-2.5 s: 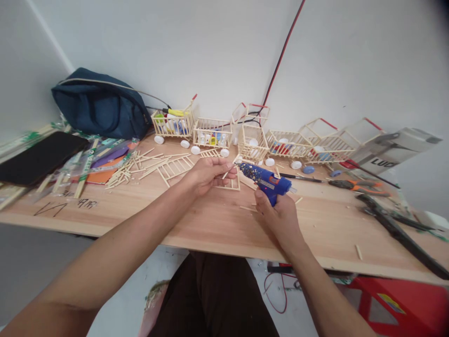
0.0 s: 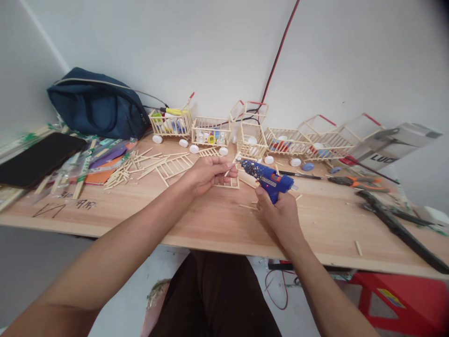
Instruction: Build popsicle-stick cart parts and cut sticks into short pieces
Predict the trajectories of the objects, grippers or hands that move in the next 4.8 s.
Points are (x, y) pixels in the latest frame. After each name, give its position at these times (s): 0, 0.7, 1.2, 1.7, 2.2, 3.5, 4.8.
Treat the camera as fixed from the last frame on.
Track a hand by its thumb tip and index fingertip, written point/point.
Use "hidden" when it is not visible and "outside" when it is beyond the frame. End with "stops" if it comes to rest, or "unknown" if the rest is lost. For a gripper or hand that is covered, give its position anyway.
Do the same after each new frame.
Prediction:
blue hot glue gun: (267, 178) (268, 178) (269, 179) (267, 179) (267, 179) (335, 169) (345, 203)
right hand: (256, 187)/(261, 202) (257, 187)/(259, 199) (258, 188)/(261, 201) (257, 188)/(258, 199) (257, 189)/(259, 199) (322, 186)/(317, 185) (291, 184)/(291, 187)

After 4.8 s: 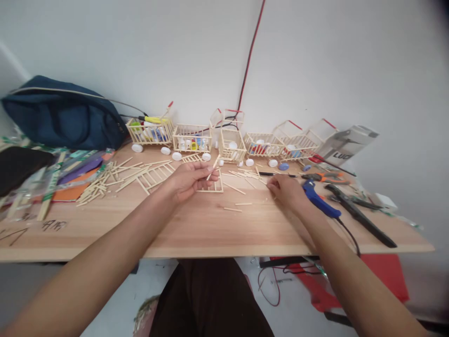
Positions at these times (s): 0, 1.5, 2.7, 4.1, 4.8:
right hand: (270, 185)/(270, 187) (239, 171)/(238, 178) (238, 171)/(237, 179) stops

